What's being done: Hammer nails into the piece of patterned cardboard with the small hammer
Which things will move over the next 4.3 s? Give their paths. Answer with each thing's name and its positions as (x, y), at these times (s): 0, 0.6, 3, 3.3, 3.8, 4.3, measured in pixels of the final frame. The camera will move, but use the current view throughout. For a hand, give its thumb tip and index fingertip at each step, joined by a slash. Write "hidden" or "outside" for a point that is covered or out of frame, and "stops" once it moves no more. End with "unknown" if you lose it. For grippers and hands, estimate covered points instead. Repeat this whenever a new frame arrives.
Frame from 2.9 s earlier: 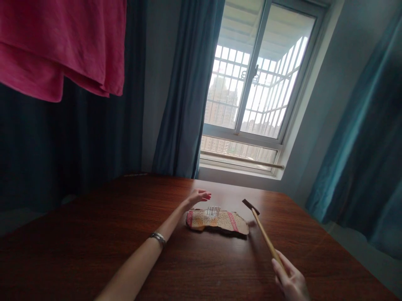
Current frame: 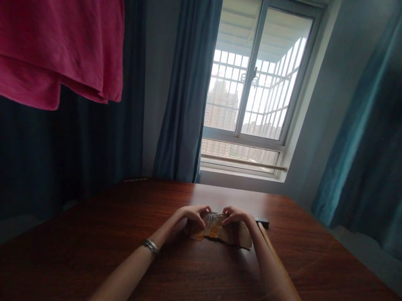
small wooden-handled hammer: (270, 247) (270, 247) (270, 247) (285, 271) (251, 244) (177, 217)
patterned cardboard piece: (219, 230) (217, 230) hidden (295, 243) stops
left hand: (202, 229)/(212, 214) (203, 222)/(208, 216) (256, 239)/(257, 241) (288, 255)/(278, 248) (253, 234)/(256, 234) (185, 207)/(185, 206)

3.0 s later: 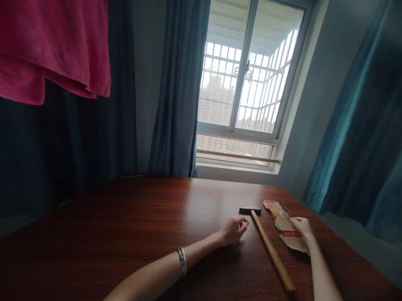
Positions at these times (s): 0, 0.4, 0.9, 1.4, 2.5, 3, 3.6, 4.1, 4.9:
small wooden-handled hammer: (268, 243) (269, 246) (239, 226) (171, 207) (136, 211) stops
patterned cardboard piece: hidden (284, 227) (285, 227) (284, 226) (176, 218) (158, 221) (159, 219) (159, 222) (161, 222)
left hand: (247, 224)/(248, 226) (275, 236)/(268, 232) (244, 220)/(247, 220) (179, 199)/(180, 198) (150, 203)/(150, 203) (148, 203)/(149, 203) (148, 208)/(153, 206) (158, 210)/(159, 211) (158, 197)/(157, 200)

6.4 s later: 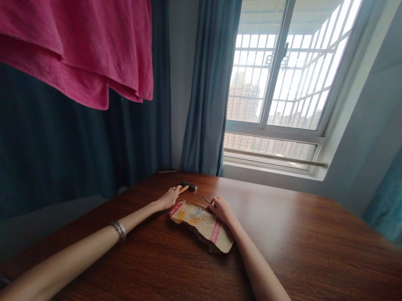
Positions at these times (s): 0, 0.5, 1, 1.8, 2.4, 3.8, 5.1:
left hand: (180, 198)/(184, 189) (190, 205)/(195, 205) (195, 212)/(197, 214) (199, 211)/(198, 214) (194, 201)/(194, 203) (198, 215)/(199, 217) (199, 214)/(200, 214)
right hand: (210, 206)/(212, 205) (209, 208)/(209, 208) (204, 216)/(205, 215) (215, 204)/(213, 207) (207, 218)/(205, 216) (213, 207)/(210, 208) (205, 216)/(204, 215)

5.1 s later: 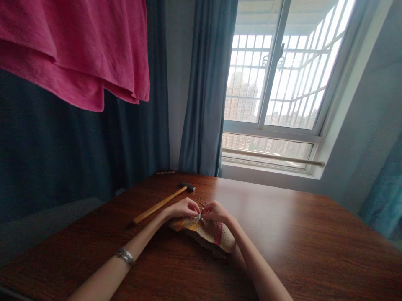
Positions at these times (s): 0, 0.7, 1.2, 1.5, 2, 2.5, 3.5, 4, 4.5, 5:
patterned cardboard piece: (203, 232) (203, 232) (203, 232) (203, 232) (203, 232) (198, 232) (198, 235) (196, 234) (222, 236) (243, 223)
left hand: (197, 215)/(199, 215) (199, 211)/(199, 216) (194, 205)/(192, 207) (194, 207)/(195, 207) (193, 206)/(191, 210) (192, 216)/(189, 215) (204, 215)/(196, 219) (201, 223)/(196, 223) (224, 221)/(221, 220) (244, 212)/(241, 211)
right hand: (204, 216)/(202, 216) (207, 210)/(208, 211) (209, 209)/(209, 210) (211, 209)/(210, 210) (212, 211)/(208, 210) (203, 248)/(205, 219) (200, 254)/(205, 225) (200, 255)/(204, 224) (232, 229)/(232, 213) (252, 221)/(252, 214)

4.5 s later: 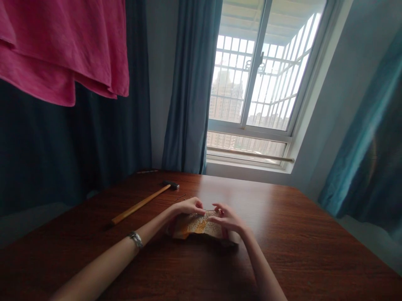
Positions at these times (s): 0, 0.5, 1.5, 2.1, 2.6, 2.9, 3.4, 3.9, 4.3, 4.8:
patterned cardboard piece: (203, 227) (224, 215) (225, 214) (226, 217) stops
thin metal nail: hidden hidden hidden hidden hidden hidden (211, 193) (216, 201) stops
left hand: (205, 214)/(203, 214) (224, 205)/(222, 205) (219, 221)/(221, 204) (205, 199)/(206, 197) (183, 195)/(182, 197) (180, 196)/(182, 196) (211, 195)/(210, 196) (217, 202)/(216, 202) stops
right hand: (212, 220)/(213, 206) (230, 211)/(231, 206) (234, 210)/(232, 206) stops

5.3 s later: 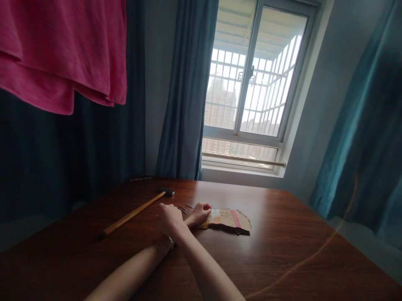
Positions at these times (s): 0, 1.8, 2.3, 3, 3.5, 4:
small wooden-handled hammer: (138, 211) (210, 207) (222, 217) (221, 218) (223, 217) (224, 217)
right hand: (149, 219)/(150, 213) (219, 224)/(213, 219) (228, 230)/(229, 238) (230, 229)/(227, 238) (230, 227)/(228, 236) (230, 226)/(228, 234)

